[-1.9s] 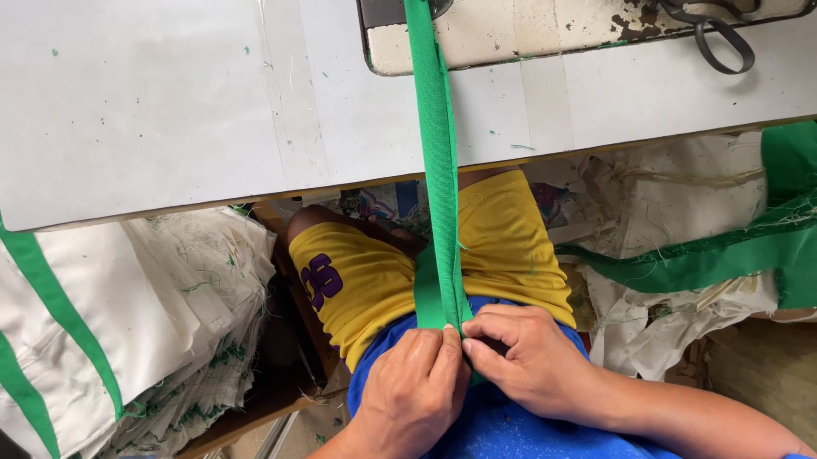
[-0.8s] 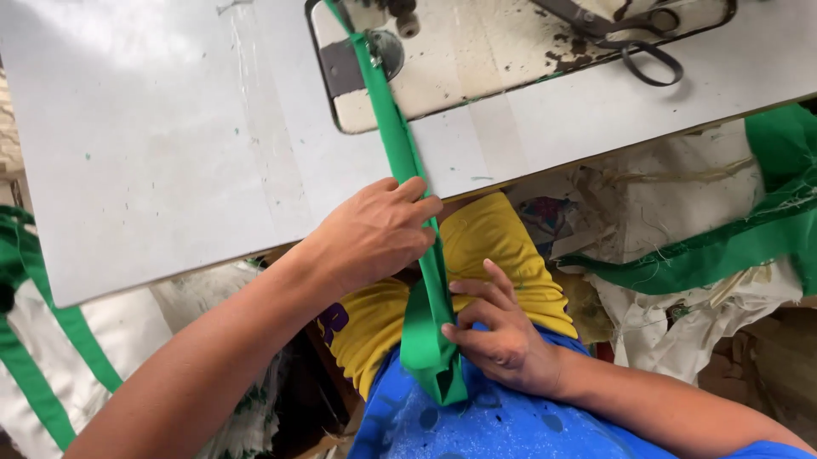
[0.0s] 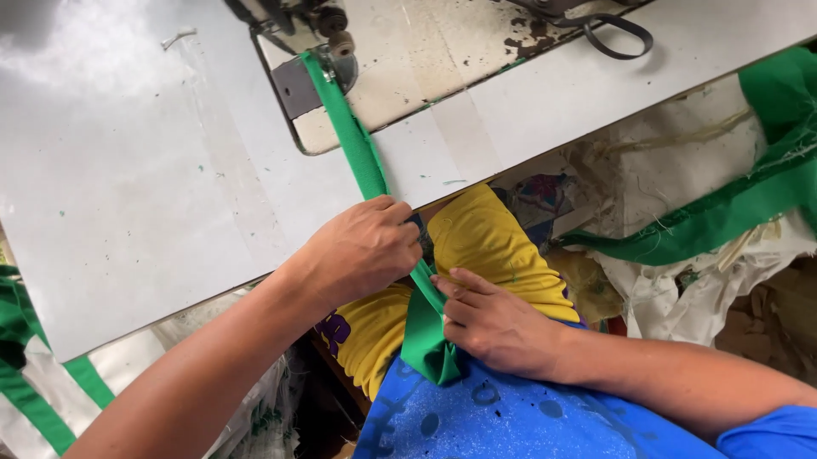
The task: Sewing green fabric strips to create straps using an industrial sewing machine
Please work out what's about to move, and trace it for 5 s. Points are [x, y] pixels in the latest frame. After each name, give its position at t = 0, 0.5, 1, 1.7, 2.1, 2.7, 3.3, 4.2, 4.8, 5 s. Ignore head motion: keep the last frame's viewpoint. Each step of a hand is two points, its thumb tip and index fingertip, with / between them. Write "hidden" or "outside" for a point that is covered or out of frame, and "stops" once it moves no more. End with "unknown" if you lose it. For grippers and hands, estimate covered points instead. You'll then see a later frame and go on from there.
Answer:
long green fabric strip: [368, 168] [363, 159] [368, 168] [367, 181] [380, 217] [380, 212] [381, 216] [376, 201] [358, 158] [377, 214]
left hand: [407, 239]/[390, 260] [409, 258]/[402, 247] [419, 264]/[406, 272] [411, 276]/[406, 280] [356, 167]/[340, 189] [346, 158]/[347, 182] [357, 168]/[345, 172] [347, 118]/[331, 136] [408, 242]/[386, 189] [368, 170]/[357, 130]
right hand: [450, 324]/[459, 329] [454, 341]/[448, 333] [450, 340]/[441, 333] [440, 355]/[424, 347] [434, 354]/[426, 347] [446, 351]/[437, 349] [439, 352]/[430, 350] stops

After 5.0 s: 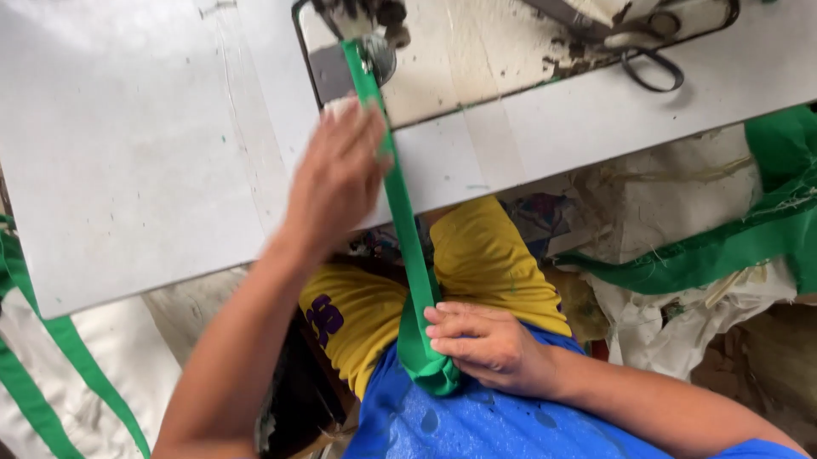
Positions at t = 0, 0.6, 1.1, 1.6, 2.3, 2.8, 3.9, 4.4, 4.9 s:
long green fabric strip: [401, 210] [399, 207] [379, 156] [369, 156] [371, 126] [361, 98] [359, 116] [347, 109] [340, 84]
left hand: [395, 165]/[391, 125] [420, 221]/[392, 175] [402, 178]/[374, 134] [379, 130]/[360, 97] [409, 204]/[393, 179] [389, 156]/[380, 146] [371, 93]/[357, 71] unknown
right hand: [447, 359]/[434, 350] [447, 360]/[435, 349] [419, 308]/[410, 299] [411, 265]/[397, 256] [423, 248]/[410, 245] [405, 192]/[397, 195] [374, 109]/[368, 100] [393, 105]/[376, 94] [400, 98]/[375, 91]

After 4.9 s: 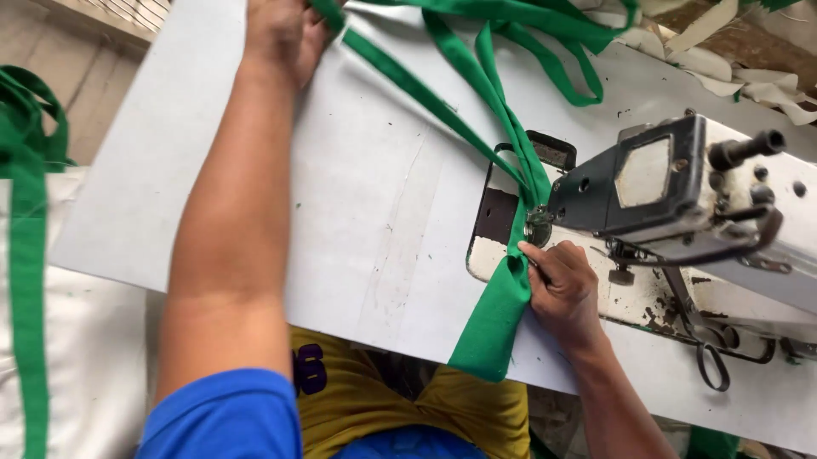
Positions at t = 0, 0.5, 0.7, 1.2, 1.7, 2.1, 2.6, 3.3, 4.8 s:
long green fabric strip: [517, 236] [521, 251] [521, 251] [533, 393] outside outside outside outside outside
right hand: [534, 261]/[521, 245] [530, 384]/[517, 371] [449, 387]/[473, 343] outside outside outside outside outside outside

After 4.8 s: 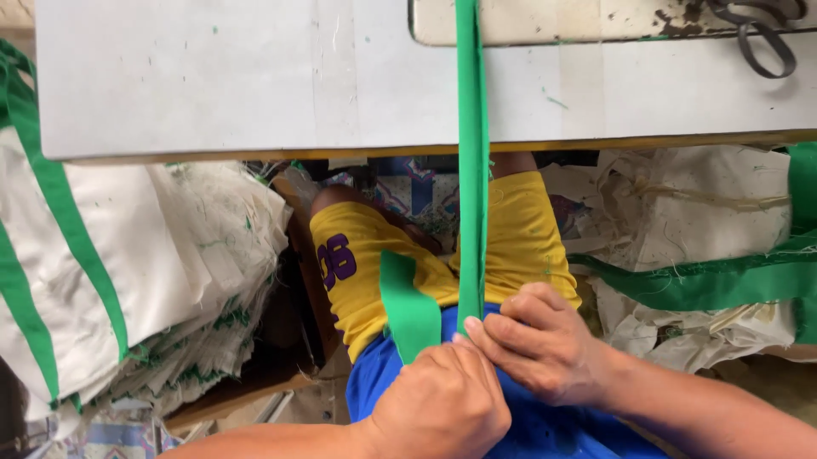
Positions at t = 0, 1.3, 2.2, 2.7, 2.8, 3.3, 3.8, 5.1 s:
long green fabric strip: [472, 179] [469, 117] [475, 94] [478, 159] [479, 158] [475, 154] [468, 131] [470, 116]
left hand: [468, 347]/[462, 343] [481, 187]/[464, 207] [475, 187]/[470, 199] [472, 110]/[454, 116] [477, 108]/[467, 113] [471, 103]/[469, 96] [456, 30]/[468, 32] [472, 131]/[471, 79]
right hand: [481, 342]/[468, 323] [495, 298]/[498, 303] [502, 323]/[489, 315] [490, 325]/[480, 314] [491, 326]/[480, 317] [485, 331]/[475, 321] [465, 343]/[456, 336] [476, 328]/[464, 311]

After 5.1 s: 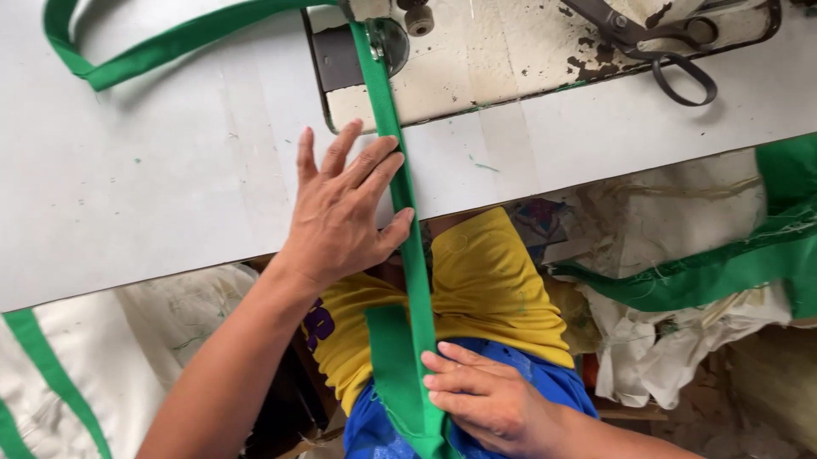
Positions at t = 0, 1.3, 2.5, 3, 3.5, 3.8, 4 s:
long green fabric strip: [403, 198] [397, 167] [391, 127] [381, 101] [378, 85] [377, 109] [375, 111]
left hand: [410, 208]/[398, 158] [400, 184]/[390, 149] [396, 165]/[384, 132] [381, 117]/[379, 105] [374, 91]/[367, 76] [358, 50]/[357, 28] [349, 83]/[337, 52]
right hand: [446, 413]/[431, 397] [429, 303]/[413, 292] [414, 216]/[401, 211] [393, 143]/[389, 146] [387, 106]/[381, 105] [394, 87]/[370, 69] [426, 215]/[424, 199]

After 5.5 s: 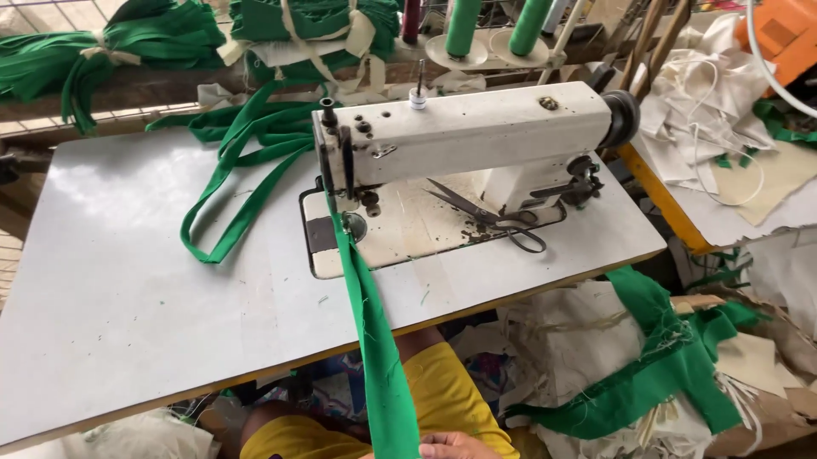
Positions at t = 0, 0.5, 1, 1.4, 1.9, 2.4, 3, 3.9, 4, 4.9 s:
long green fabric strip: [364, 306] [361, 314] [372, 338] [376, 339] [377, 341] [375, 341] [364, 328] [362, 287] [363, 295] [367, 299]
right hand: [424, 437]/[422, 440] [409, 455]/[415, 458] outside outside outside outside [394, 449]/[378, 435] [406, 449]/[394, 448] [407, 452]/[396, 449] [406, 443]/[403, 437]

